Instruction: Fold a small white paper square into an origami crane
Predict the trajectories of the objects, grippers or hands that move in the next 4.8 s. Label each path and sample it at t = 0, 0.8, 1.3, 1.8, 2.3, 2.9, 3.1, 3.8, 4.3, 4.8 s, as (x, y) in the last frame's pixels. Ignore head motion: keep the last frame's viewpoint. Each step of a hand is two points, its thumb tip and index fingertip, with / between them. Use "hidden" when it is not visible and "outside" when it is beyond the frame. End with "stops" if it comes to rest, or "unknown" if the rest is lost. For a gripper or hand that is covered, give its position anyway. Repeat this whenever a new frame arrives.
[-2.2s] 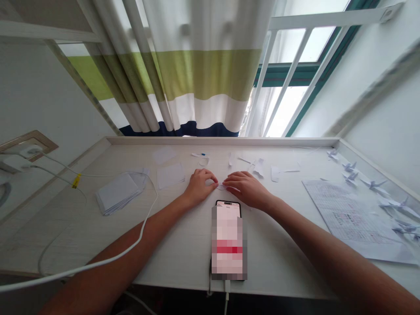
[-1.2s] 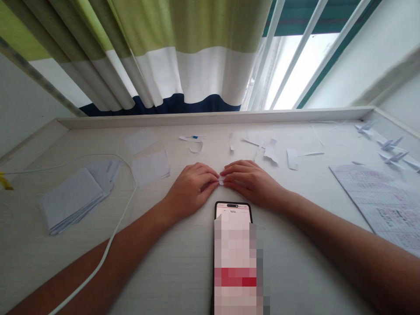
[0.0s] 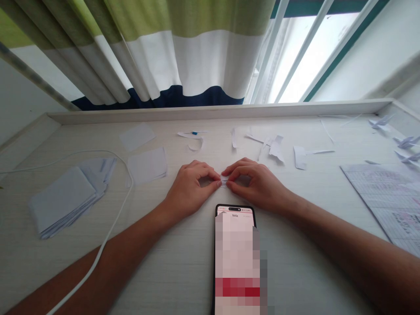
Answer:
left hand: (220, 181)/(221, 181) (219, 180)/(220, 178) (217, 174)/(220, 175) (220, 179)/(219, 176) (219, 180)/(224, 174) (220, 181)/(224, 172) (219, 181)/(222, 173) (218, 180)/(221, 182) (222, 185)/(224, 183) (220, 182)/(225, 183)
right hand: (230, 181)/(228, 187) (229, 177)/(224, 175) (229, 179)/(224, 176) (228, 178)/(224, 176) (227, 178)/(224, 179) (229, 177)/(223, 178) (231, 170)/(225, 172) (227, 184)/(222, 185) stops

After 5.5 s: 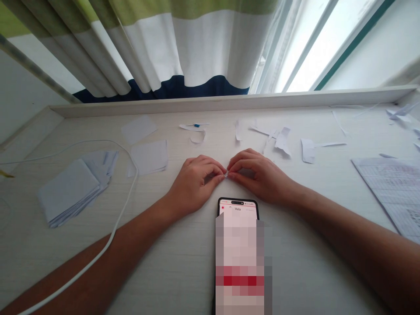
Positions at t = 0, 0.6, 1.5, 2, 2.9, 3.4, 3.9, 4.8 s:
left hand: (223, 174)/(224, 181) (224, 176)/(225, 180) (222, 173)/(225, 172) (222, 173)/(224, 172) (220, 171)/(223, 172) (217, 174)/(226, 173) (223, 173)/(222, 178) (222, 173)/(221, 179)
right hand: (228, 173)/(229, 178) (228, 178)/(225, 182) (229, 172)/(228, 172) (229, 172)/(228, 172) (229, 171)/(227, 169) (230, 172)/(224, 176) stops

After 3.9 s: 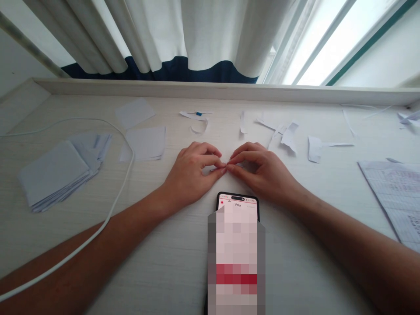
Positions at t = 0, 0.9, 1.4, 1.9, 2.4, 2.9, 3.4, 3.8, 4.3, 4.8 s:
left hand: (224, 167)/(223, 171) (223, 167)/(222, 172) (218, 161)/(223, 158) (220, 164)/(223, 159) (220, 161)/(223, 166) (222, 169)/(225, 173) (225, 169)/(227, 172) (224, 166)/(226, 171) (222, 165)/(227, 157) (224, 163)/(226, 159)

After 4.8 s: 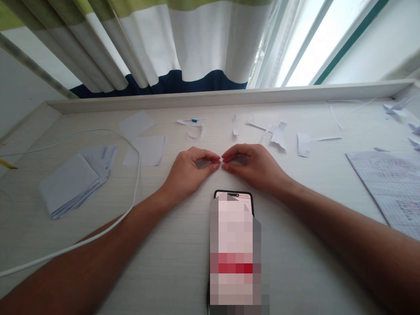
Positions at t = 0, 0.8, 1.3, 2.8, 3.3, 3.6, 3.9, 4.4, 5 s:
left hand: (219, 164)/(221, 160) (218, 164)/(220, 160) (215, 158)/(218, 156) (217, 166)/(223, 162) (214, 167)/(223, 163) (214, 168)/(222, 164) (220, 167)/(223, 166) (221, 168)/(223, 169) (218, 165)/(219, 169)
right hand: (225, 164)/(222, 162) (225, 163)/(222, 161) (226, 163)/(223, 161) (232, 166)/(219, 164) (230, 167)/(223, 169) (226, 170)/(221, 170) (224, 168)/(221, 171) (224, 167)/(221, 171) (225, 162)/(226, 169)

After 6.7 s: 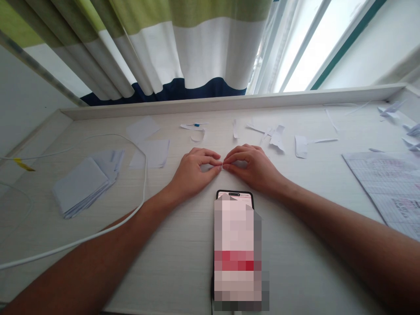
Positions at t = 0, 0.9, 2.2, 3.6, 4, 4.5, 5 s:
small folded white paper: (222, 164) (222, 164) (223, 165) (223, 164) (222, 164) (224, 158) (241, 150)
left hand: (220, 166)/(223, 167) (221, 169)/(224, 168) (221, 169)/(222, 170) (221, 169)/(223, 171) (221, 169)/(222, 170) (220, 160)/(215, 159) (240, 160)/(226, 156)
right hand: (225, 163)/(223, 168) (223, 164)/(224, 169) (228, 166)/(224, 168) (228, 169)/(223, 169) (227, 165)/(224, 168) (234, 149)/(231, 153) (241, 161)/(234, 160)

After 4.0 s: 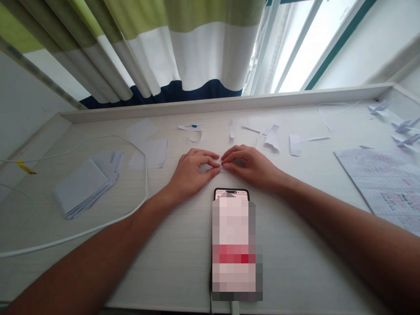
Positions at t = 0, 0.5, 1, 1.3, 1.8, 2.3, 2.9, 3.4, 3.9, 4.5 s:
small folded white paper: (220, 163) (221, 157) (235, 148) (239, 143) (236, 150) (232, 160) (231, 164) (230, 161) (232, 162) (232, 165)
left hand: (219, 168)/(220, 169) (217, 159)/(212, 158) (234, 157)/(222, 154) (237, 158)/(233, 150) (235, 167)/(234, 162) (237, 166)/(230, 160) (238, 167)/(231, 154) (233, 164)/(230, 161) (234, 163)/(230, 155) (232, 165)/(231, 165)
right hand: (225, 164)/(221, 167) (231, 148)/(228, 152) (234, 158)/(229, 158) (238, 161)/(236, 155) (233, 166)/(234, 164) (233, 169)/(232, 161) (234, 169)/(230, 164) (233, 169)/(228, 164) (232, 175)/(234, 163) (233, 172)/(232, 165)

